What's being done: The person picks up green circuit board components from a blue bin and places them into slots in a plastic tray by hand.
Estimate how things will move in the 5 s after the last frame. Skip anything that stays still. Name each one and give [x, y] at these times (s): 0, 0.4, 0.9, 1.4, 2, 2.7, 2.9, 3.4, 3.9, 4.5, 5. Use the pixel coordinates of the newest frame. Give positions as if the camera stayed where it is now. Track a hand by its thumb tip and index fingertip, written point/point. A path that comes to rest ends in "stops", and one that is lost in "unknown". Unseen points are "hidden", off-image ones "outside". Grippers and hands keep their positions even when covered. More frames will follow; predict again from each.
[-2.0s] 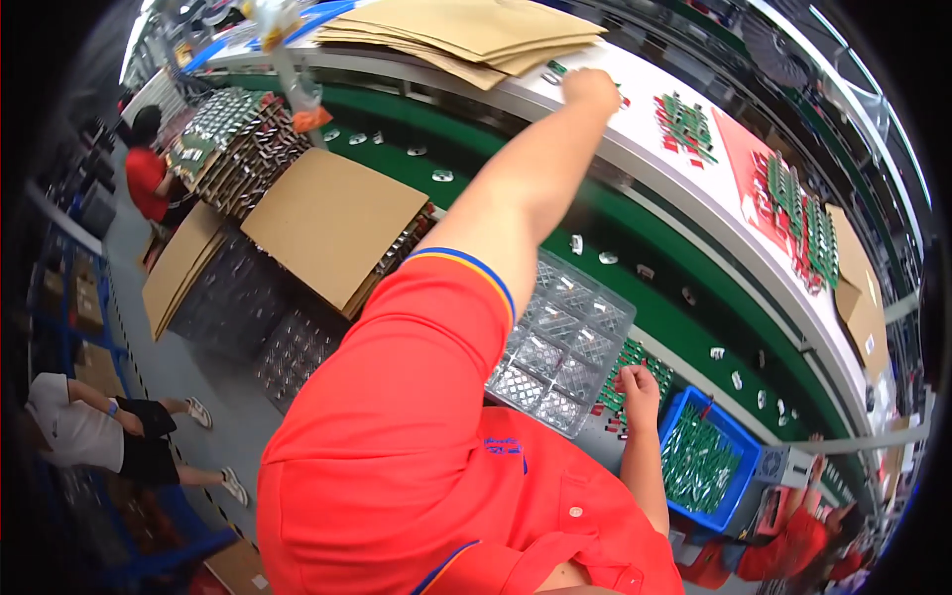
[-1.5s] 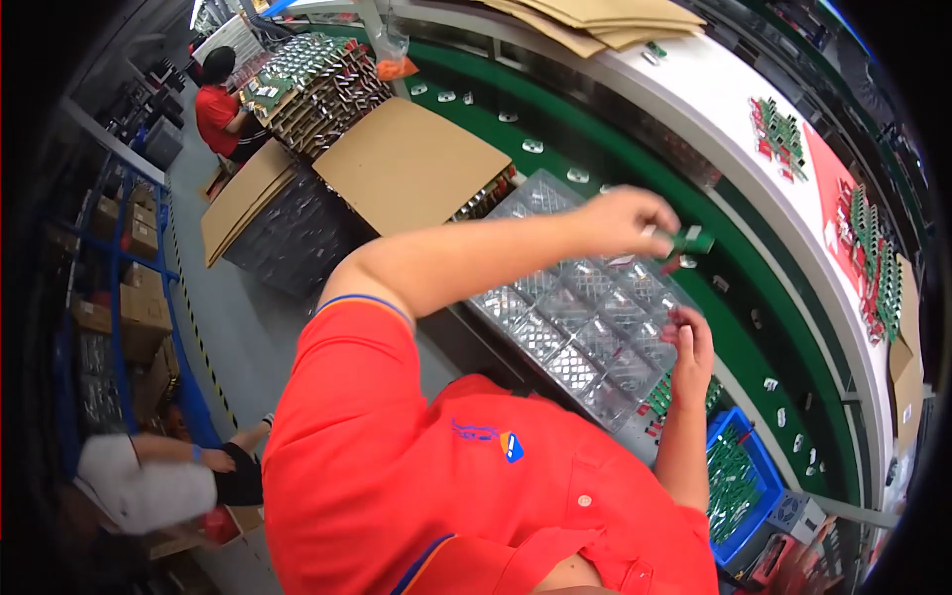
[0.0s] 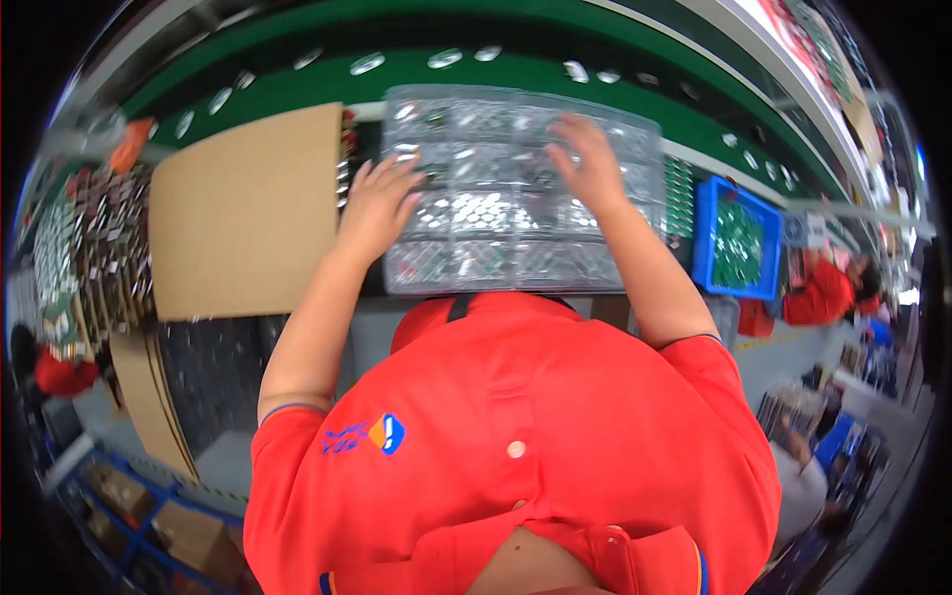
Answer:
green circuit board panel: [677, 198] [677, 198] [665, 194] [692, 195] [721, 320] [530, 326] [543, 333] [554, 317] [605, 331] [656, 315] [654, 287]
small green circuit board: hidden hidden hidden hidden hidden [533, 199] [540, 197] [435, 252] [416, 262] stops
small green circuit board: hidden hidden hidden hidden hidden hidden hidden hidden [547, 238] [481, 262] [481, 262]
small green circuit board: hidden hidden hidden hidden hidden hidden hidden hidden hidden [599, 205] [486, 207]
left hand: [415, 197]/[419, 175] [455, 196]/[461, 183] [526, 221]/[524, 211] [488, 232]/[493, 247] [641, 216]/[643, 203] [522, 223]/[534, 194] [527, 228]/[541, 198] [435, 266]/[430, 241] [543, 252]/[560, 227] [593, 253]/[590, 237] [559, 242]/[567, 227]
right hand: [553, 150]/[556, 128] [685, 199]/[684, 197] [637, 164]/[637, 161] [688, 170]/[684, 166] [705, 213]/[693, 202] [564, 203]/[555, 209] [568, 203]/[559, 213] [606, 195]/[597, 201] [617, 184]/[604, 193] [644, 191]/[632, 199] [663, 204]/[645, 203]

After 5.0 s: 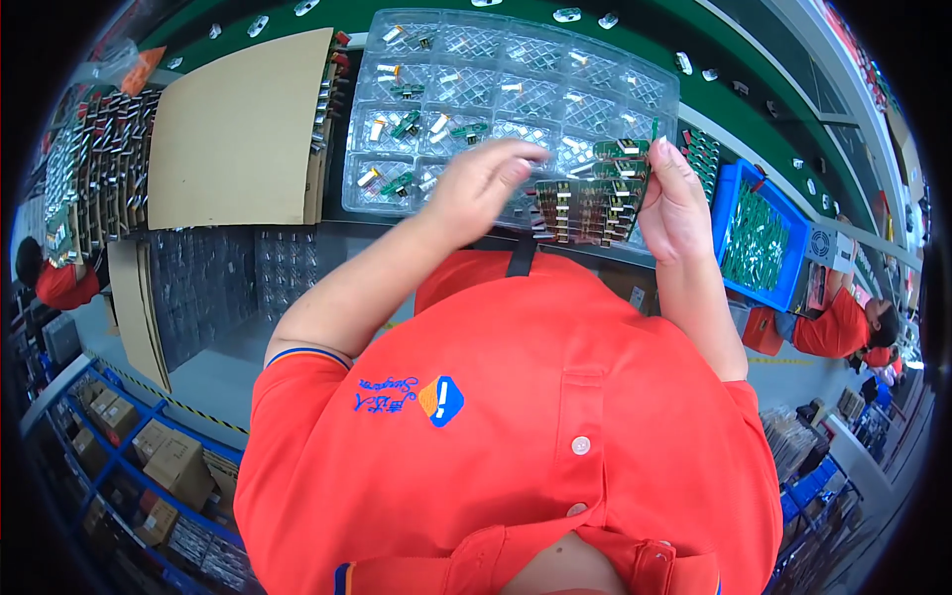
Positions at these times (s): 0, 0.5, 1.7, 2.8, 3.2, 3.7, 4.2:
green circuit board panel: [595, 193] [579, 159] [602, 125] [641, 167] [634, 182] [638, 176] [634, 196]
small green circuit board: hidden [547, 136] [474, 85] stops
small green circuit board: hidden hidden hidden hidden [583, 208] [532, 148] [532, 148]
left hand: [526, 166]/[542, 156] [534, 104]/[566, 122] [565, 120]/[569, 128] [554, 121]/[566, 105] [583, 185]/[599, 202] [587, 225]/[593, 221] [563, 204]/[567, 181]
right hand: [660, 146]/[639, 142] [628, 144]/[595, 136] [643, 125]/[616, 116] [677, 164]/[651, 147] [668, 172]/[641, 158] [670, 172]/[646, 157] [667, 191]/[646, 180]

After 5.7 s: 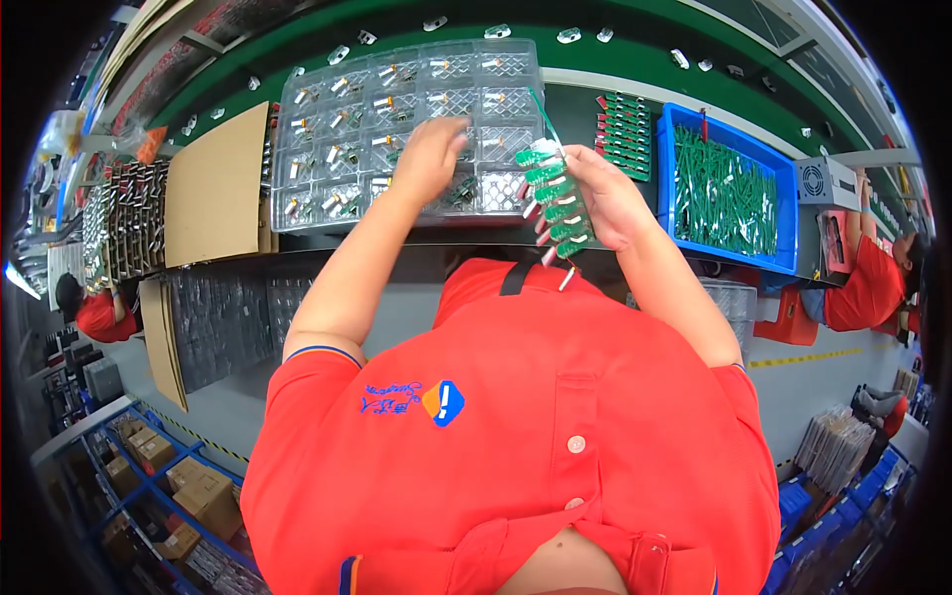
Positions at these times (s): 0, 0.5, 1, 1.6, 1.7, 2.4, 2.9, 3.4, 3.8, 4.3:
green circuit board panel: [555, 193] [535, 171] [527, 153] [576, 146] [573, 148] [553, 160] [563, 174] [570, 164] [587, 144] [605, 101]
small green circuit board: hidden [504, 118] [457, 107] stops
small green circuit board: hidden hidden [514, 117] [455, 158] [454, 159] [456, 137] stops
small green circuit board: hidden hidden hidden hidden hidden [536, 160] [524, 130] [514, 104] stops
small green circuit board: hidden hidden hidden hidden hidden hidden hidden hidden [551, 139] [517, 129]
left hand: [458, 131]/[462, 117] [492, 104]/[511, 108] [499, 102]/[521, 114] [449, 173]/[466, 147] [447, 177]/[467, 147] [524, 143]/[546, 154] [551, 170]/[566, 191] [547, 159]/[555, 160] [544, 122]/[562, 134] [575, 156]/[582, 169]
right hand: [569, 158]/[550, 167] [538, 137]/[531, 143] [535, 106]/[532, 109] [591, 115]/[586, 117] [588, 117]/[583, 119] [570, 130]/[567, 129] [578, 140]/[576, 140] [582, 134]/[581, 134] [596, 122]/[588, 128] [609, 105]/[603, 108]

